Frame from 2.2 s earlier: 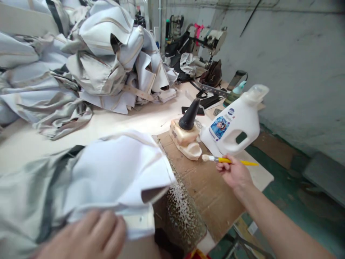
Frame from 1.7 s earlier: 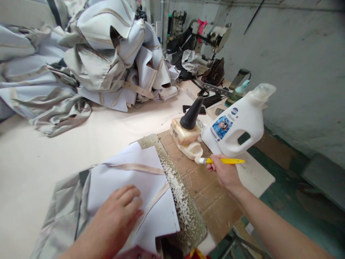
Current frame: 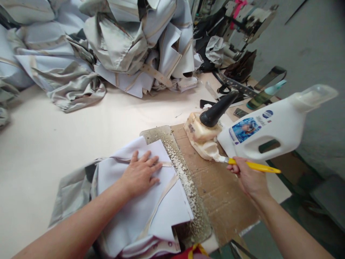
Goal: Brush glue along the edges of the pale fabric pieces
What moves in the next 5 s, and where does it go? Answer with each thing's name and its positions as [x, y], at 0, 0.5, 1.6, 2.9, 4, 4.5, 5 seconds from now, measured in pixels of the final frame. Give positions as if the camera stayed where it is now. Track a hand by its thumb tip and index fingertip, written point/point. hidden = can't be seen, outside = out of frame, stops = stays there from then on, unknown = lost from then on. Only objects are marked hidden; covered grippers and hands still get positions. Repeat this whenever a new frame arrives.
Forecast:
yellow-handled glue brush: [248, 165] [250, 168] [181, 158] [174, 133] [183, 172] [187, 178] [191, 183]
white and grey fabric piece: [127, 198] [133, 206] [139, 206] [139, 205] [137, 204] [128, 201] [128, 201]
left hand: [158, 180]/[163, 166] [159, 183]/[162, 167] [157, 182]/[160, 168] [157, 182]/[159, 167] [157, 183]/[160, 169] [169, 220]/[170, 204] [172, 225]/[174, 206]
right hand: [233, 158]/[234, 163] [232, 161]/[232, 164] [172, 158]/[173, 161] [165, 134]/[165, 137] [175, 173]/[179, 180] [178, 178]/[182, 186] [181, 180]/[182, 186]

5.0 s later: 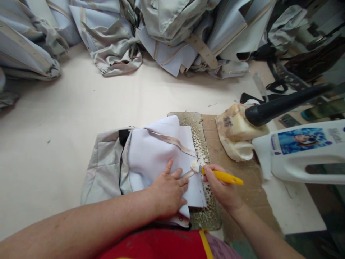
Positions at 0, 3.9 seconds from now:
yellow-handled glue brush: [217, 174] [176, 87]
white and grey fabric piece: [146, 169] outside
right hand: [206, 168]/[205, 174] [164, 93]/[168, 72]

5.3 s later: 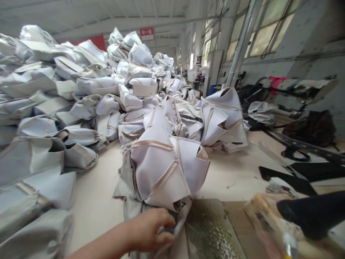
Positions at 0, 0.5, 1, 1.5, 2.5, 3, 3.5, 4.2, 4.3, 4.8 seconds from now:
white and grey fabric piece: [156, 180] [157, 184] hidden hidden outside outside outside outside outside outside
white and grey fabric piece: [191, 162] [175, 174] stops
left hand: [171, 235]/[173, 230] [151, 152]/[150, 150] [129, 242]/[110, 231] outside/[208, 247] outside outside outside outside outside outside

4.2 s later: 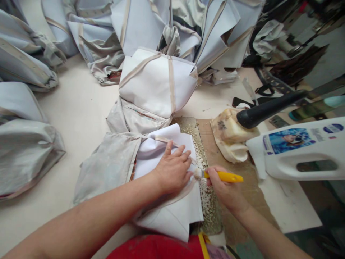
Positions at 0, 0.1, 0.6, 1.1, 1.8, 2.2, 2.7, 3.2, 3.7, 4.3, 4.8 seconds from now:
yellow-handled glue brush: [218, 176] [216, 164] [214, 168] [215, 187] [219, 209] [219, 220] [229, 231] [222, 192] [264, 217] [279, 207] [279, 193]
white and grey fabric piece: [143, 178] [143, 179] [143, 179] [142, 177] [142, 176] [143, 175] [143, 175] [145, 176] [151, 174] [192, 112] [161, 180]
left hand: [193, 174]/[190, 164] [195, 188]/[190, 176] [191, 187]/[188, 176] [190, 188]/[188, 175] [189, 189]/[188, 175] [190, 189]/[188, 176] [189, 189]/[188, 176] [190, 188]/[188, 176] [178, 148]/[172, 128] [174, 99]/[172, 98] [194, 207]/[198, 195]
right hand: [209, 169]/[206, 176] [208, 160]/[203, 164] [206, 161]/[202, 165] [209, 182]/[206, 189] [208, 200]/[210, 215] [208, 207]/[207, 221] [221, 222]/[216, 231] [213, 187]/[210, 194] [254, 207]/[244, 207] [283, 196]/[271, 199] [270, 182]/[263, 182]

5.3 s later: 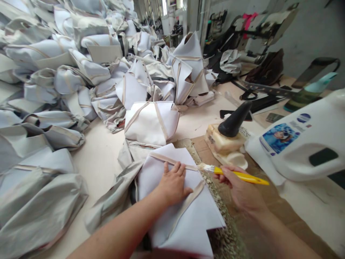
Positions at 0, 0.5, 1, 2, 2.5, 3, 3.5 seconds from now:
yellow-handled glue brush: [233, 173] [199, 158] [191, 140] [206, 163] [208, 171] [231, 201] [241, 240]
white and grey fabric piece: [162, 200] [164, 197] [164, 195] [161, 196] [161, 194] [161, 194] [159, 191]
right hand: [222, 168]/[222, 171] [193, 157]/[195, 162] [186, 139]/[188, 143] [199, 160]/[202, 168] [201, 169]/[205, 177] [215, 190]/[220, 204] [227, 230]/[234, 248]

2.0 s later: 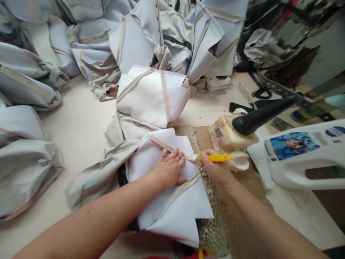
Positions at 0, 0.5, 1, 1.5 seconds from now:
yellow-handled glue brush: [209, 158] [211, 167] [231, 202] [232, 241]
right hand: [203, 153]/[204, 162] [203, 163]/[205, 173] [214, 188]/[217, 203] [219, 229]/[223, 245]

